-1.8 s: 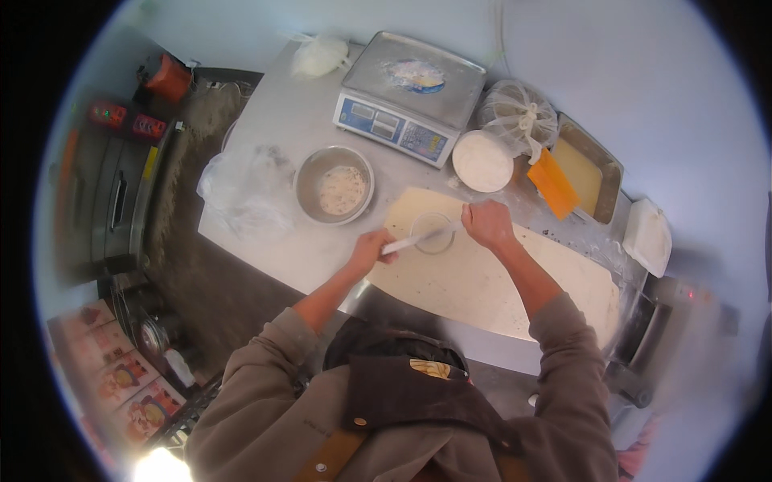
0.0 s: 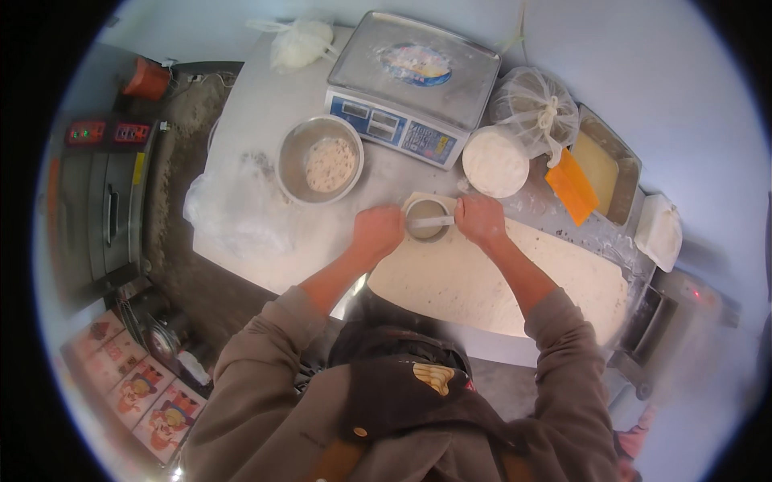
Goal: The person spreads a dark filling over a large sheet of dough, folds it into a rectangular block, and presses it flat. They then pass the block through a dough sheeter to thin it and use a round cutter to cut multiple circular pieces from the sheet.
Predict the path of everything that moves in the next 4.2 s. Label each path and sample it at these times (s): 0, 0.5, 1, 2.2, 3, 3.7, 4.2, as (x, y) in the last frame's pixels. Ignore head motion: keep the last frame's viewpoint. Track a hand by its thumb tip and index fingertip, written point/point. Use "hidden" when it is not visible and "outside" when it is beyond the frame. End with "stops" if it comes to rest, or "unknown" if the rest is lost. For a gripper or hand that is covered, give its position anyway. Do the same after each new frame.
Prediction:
round metal dough cutter with bar handle: (427, 221) (424, 217) (418, 252) (410, 253) (407, 254) (415, 285) (417, 284)
left hand: (397, 216)/(391, 219) (397, 211)/(389, 219) (388, 245)/(381, 253) (379, 246)/(373, 252) (375, 251)/(371, 258) (385, 287)/(383, 293) (387, 287)/(384, 293)
right hand: (459, 200)/(466, 209) (456, 203)/(463, 212) (452, 232)/(457, 241) (441, 233)/(448, 241) (439, 237)/(447, 244) (440, 262)/(449, 266) (440, 260)/(449, 264)

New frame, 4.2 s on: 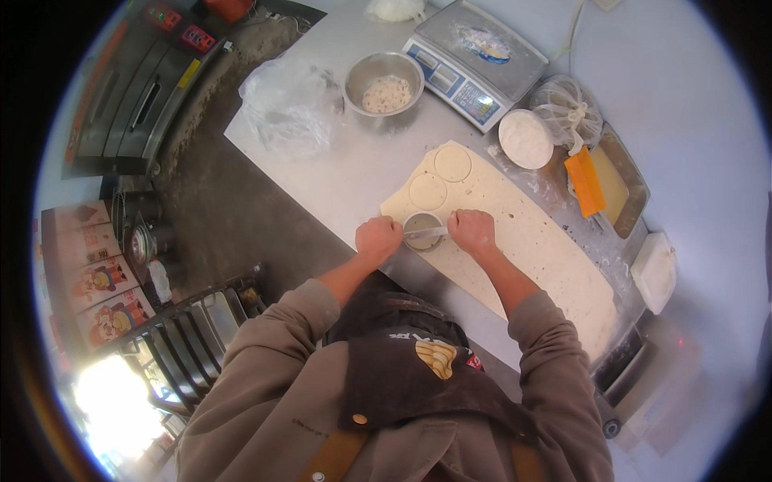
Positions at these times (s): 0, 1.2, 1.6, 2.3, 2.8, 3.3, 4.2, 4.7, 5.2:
round metal dough cutter with bar handle: (423, 231) (441, 249) (484, 192) (485, 189) (486, 192) (486, 192) (474, 218) (461, 212) (462, 215)
left hand: (395, 223)/(388, 232) (409, 246)/(400, 254) (445, 169)/(436, 179) (447, 169)/(439, 178) (448, 170)/(441, 179) (447, 168)/(440, 178) (432, 197)/(425, 206) (415, 196)/(409, 205) (418, 196)/(412, 205)
right hand: (452, 214)/(459, 223) (475, 234)/(479, 240) (518, 186)/(518, 198) (518, 185)/(520, 196) (520, 187)/(522, 199) (519, 188)/(520, 200) (510, 212)/(512, 221) (495, 203)/(497, 213) (495, 206)/(498, 217)

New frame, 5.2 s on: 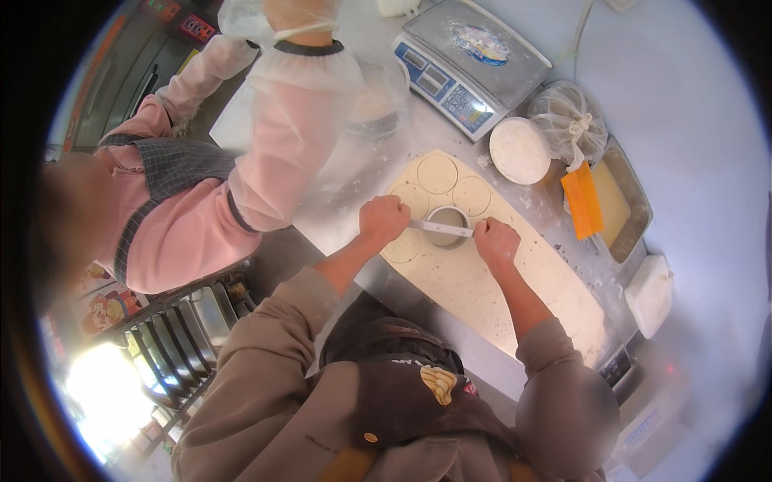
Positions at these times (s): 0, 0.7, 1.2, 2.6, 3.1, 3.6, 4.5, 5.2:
round metal dough cutter with bar handle: (446, 228) (443, 228) (432, 266) (426, 266) (465, 264) (497, 222) stops
left hand: (401, 207)/(394, 214) (397, 209)/(392, 216) (386, 251)/(380, 257) (397, 250)/(388, 254) (434, 245)/(425, 247) (467, 198)/(459, 202) stops
right hand: (483, 221)/(485, 232) (481, 227)/(483, 235) (469, 261)/(472, 267) (457, 264)/(463, 269) (500, 258)/(502, 263) (533, 222)/(532, 230) (531, 226)/(530, 235) (534, 230)/(534, 236)

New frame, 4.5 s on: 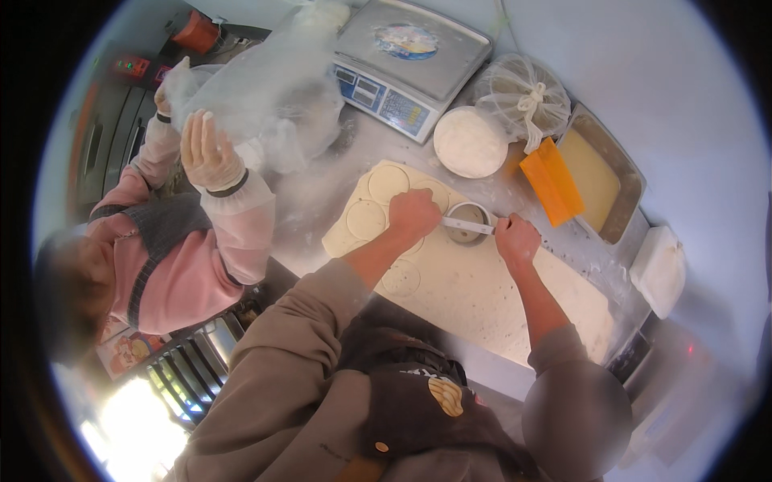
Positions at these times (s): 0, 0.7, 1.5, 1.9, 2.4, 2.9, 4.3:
round metal dough cutter with bar handle: (467, 224) (466, 228) (441, 254) (441, 254) (439, 257) (439, 271) (431, 298)
left hand: (430, 206)/(425, 207) (428, 206)/(423, 208) (403, 240)/(398, 243) (403, 237)/(398, 241) (404, 241)/(398, 246) (400, 259)/(394, 264) (397, 284)/(393, 288)
right hand: (505, 219)/(507, 229) (507, 224)/(509, 230) (481, 245)/(484, 250) (479, 245)/(482, 250) (475, 250)/(479, 255) (480, 264)/(483, 269) (461, 289)/(467, 294)

